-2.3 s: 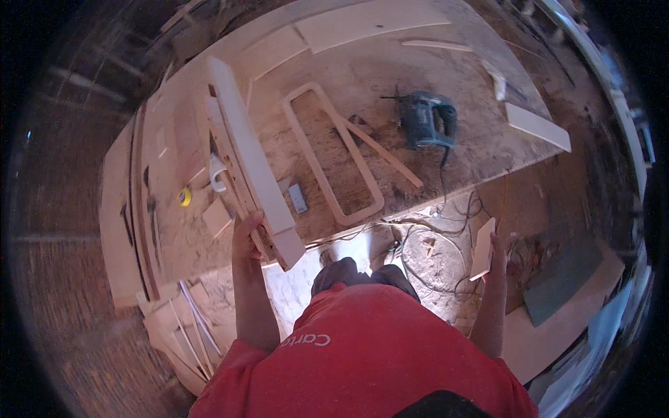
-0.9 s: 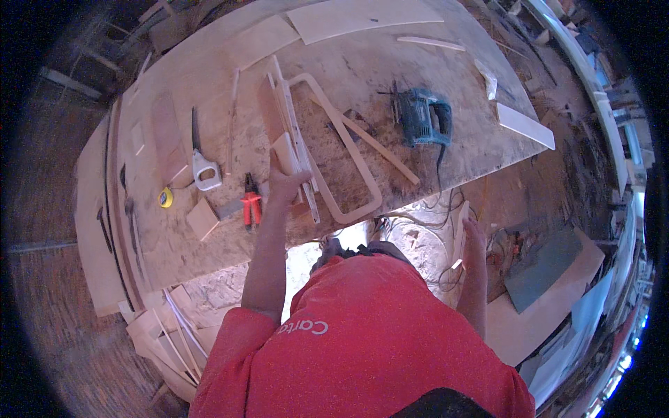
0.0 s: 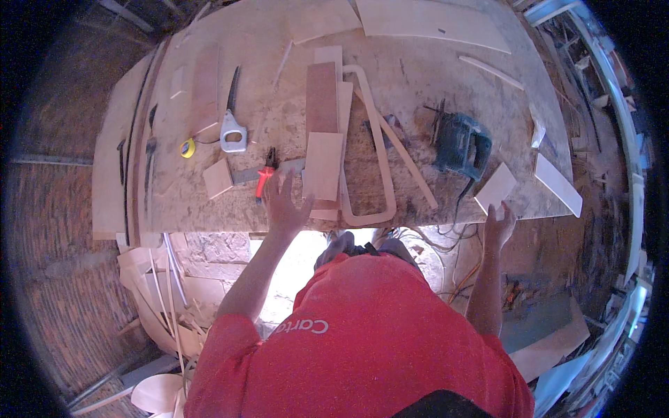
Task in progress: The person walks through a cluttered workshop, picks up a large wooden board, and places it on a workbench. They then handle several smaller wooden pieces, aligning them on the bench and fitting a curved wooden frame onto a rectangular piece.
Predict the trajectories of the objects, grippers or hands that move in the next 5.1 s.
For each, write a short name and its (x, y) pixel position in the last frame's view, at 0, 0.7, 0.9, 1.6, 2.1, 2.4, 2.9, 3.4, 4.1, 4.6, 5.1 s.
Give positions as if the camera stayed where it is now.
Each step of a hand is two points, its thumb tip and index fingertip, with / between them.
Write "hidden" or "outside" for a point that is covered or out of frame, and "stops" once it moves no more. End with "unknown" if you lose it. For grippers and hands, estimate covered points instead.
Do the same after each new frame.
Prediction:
left hand: (311, 196)/(291, 168) (303, 275)/(314, 265) (308, 282)/(320, 263) (313, 282)/(319, 265) (306, 293)/(317, 265) stops
right hand: (492, 205)/(504, 201) (414, 310)/(418, 291) (415, 308)/(420, 290) (413, 313)/(416, 294) (409, 319)/(411, 297) (410, 320)/(412, 298) (412, 313)/(416, 297) (408, 313)/(413, 294) (410, 313)/(416, 294) (411, 307)/(415, 293) (407, 307)/(412, 292)

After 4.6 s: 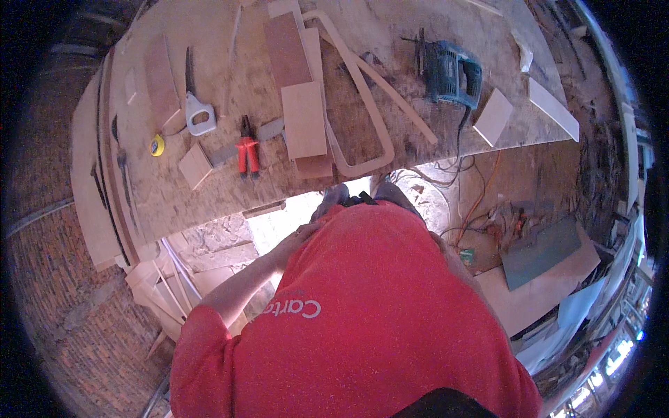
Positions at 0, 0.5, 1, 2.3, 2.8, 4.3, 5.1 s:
rounded rectangular wooden frame: (347, 92) (347, 92) (347, 92) (347, 92) (347, 92) (356, 78) (358, 87)
stack of plywood boards: (301, 86) (301, 86) (301, 86) (301, 86) (301, 86) (273, 85) (273, 107)
left hand: (320, 259)/(323, 232) (309, 253)/(312, 227) (146, 389)/(124, 395) unknown
right hand: (428, 252)/(429, 236) (425, 253)/(426, 235) (419, 260)/(416, 232) (421, 258)/(419, 233) (420, 260)/(419, 232) (399, 132)/(406, 112) (278, 112)/(305, 79)

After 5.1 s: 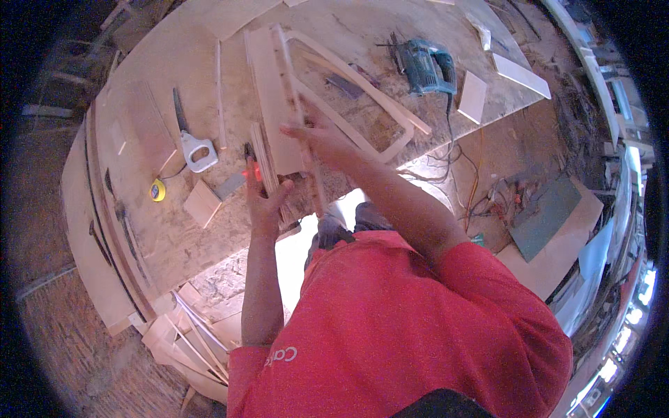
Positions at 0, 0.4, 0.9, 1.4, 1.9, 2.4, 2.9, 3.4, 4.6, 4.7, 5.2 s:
rounded rectangular wooden frame: (347, 98) (347, 98) (336, 99) (359, 82) (358, 87) (360, 87) stops
thick wooden plank with knots: (300, 120) (415, 131) (449, 181) (455, 186) (444, 189) (450, 189) (455, 188) (454, 189) (450, 192) stops
stack of plywood boards: (272, 131) (259, 108) (255, 113) stops
left hand: (291, 184)/(257, 160) (288, 154)/(251, 136) (402, 135)/(381, 133) (416, 102)/(414, 103) (412, 110)/(414, 105) (421, 109)/(423, 106) (424, 111)/(424, 106) (424, 109)/(424, 104) (423, 116)/(422, 112) (421, 118)/(420, 113) (418, 123)/(418, 116)
right hand: (283, 129)/(298, 98) (414, 154)/(416, 118) (462, 185)/(457, 172) (465, 178)/(454, 170) (457, 183)/(445, 172) (460, 185)/(448, 175) (465, 185)/(454, 176) (466, 183)/(455, 173) (461, 188)/(452, 178) (462, 189)/(450, 180) (457, 194)/(450, 184)

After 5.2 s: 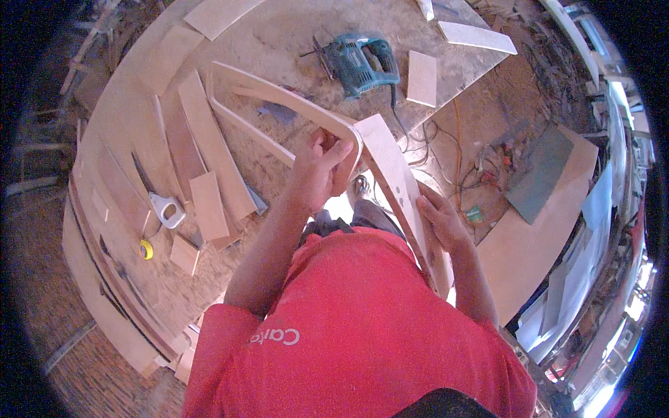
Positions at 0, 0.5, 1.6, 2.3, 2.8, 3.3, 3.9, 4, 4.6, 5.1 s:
rounded rectangular wooden frame: (284, 120) (278, 127) (279, 134) (286, 133) (287, 135) (290, 133) (299, 133) stops
thick wooden plank with knots: (407, 199) (399, 205) (408, 210) (416, 209) (418, 211) (422, 210) (433, 207) stops
left hand: (346, 142)/(347, 132) (340, 167)/(339, 143) (351, 183)/(350, 152) (352, 167)/(366, 117) (354, 170)/(370, 124) (360, 166)/(376, 125) (374, 151)/(375, 126) stops
right hand: (416, 198)/(411, 185) (417, 209)/(410, 189) (430, 221)/(426, 201) (430, 211)/(422, 194) (431, 213)/(424, 198) (437, 211)/(431, 195) (445, 208)/(438, 195) (445, 209)/(438, 195) (443, 208)/(435, 194) (441, 209)/(433, 194)

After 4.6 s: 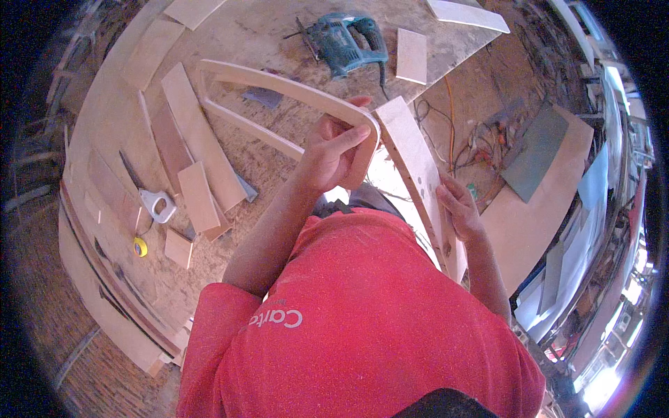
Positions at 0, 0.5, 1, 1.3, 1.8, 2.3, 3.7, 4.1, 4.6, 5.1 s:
left hand: (363, 129)/(364, 101) (363, 130)/(365, 102) (365, 130)/(364, 102) (366, 130)/(365, 102) (367, 129)/(367, 103) (368, 127)/(369, 104) (366, 132)/(376, 100) (367, 128)/(379, 91) (366, 132)/(378, 93) (367, 136)/(388, 102)

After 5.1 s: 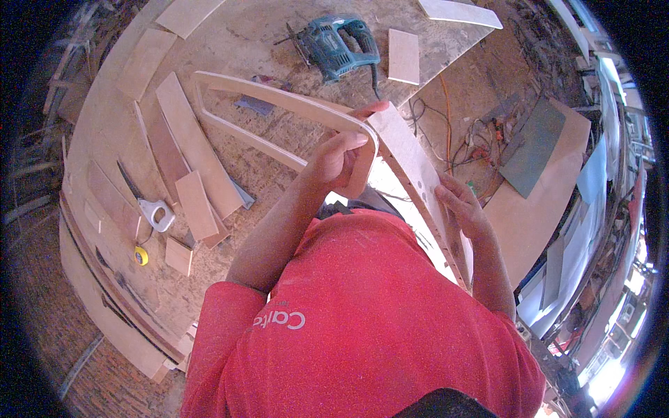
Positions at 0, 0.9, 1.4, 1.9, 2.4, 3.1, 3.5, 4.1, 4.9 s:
rounded rectangular wooden frame: (284, 127) (285, 131) (286, 126) (288, 126) (290, 128) (297, 124) (299, 115) (152, 262) (209, 378)
thick wooden plank with knots: (423, 188) (430, 190) (429, 186) (429, 187) (429, 189) (442, 170) (437, 144) (373, 124) (266, 288)
left hand: (360, 141)/(381, 106) (362, 143)/(384, 113) (368, 137)/(386, 106) (368, 137)/(386, 106) (370, 139)/(387, 111) (381, 124)/(385, 102) (387, 139)/(375, 123) (258, 231)/(239, 224) (228, 346)/(227, 343)
right hand: (434, 188)/(425, 176) (445, 190)/(438, 170) (443, 185)/(436, 166) (443, 184)/(435, 167) (443, 183)/(434, 168) (447, 168)/(439, 153) (445, 140)/(433, 126) (374, 121)/(366, 104) (257, 303)/(252, 282)

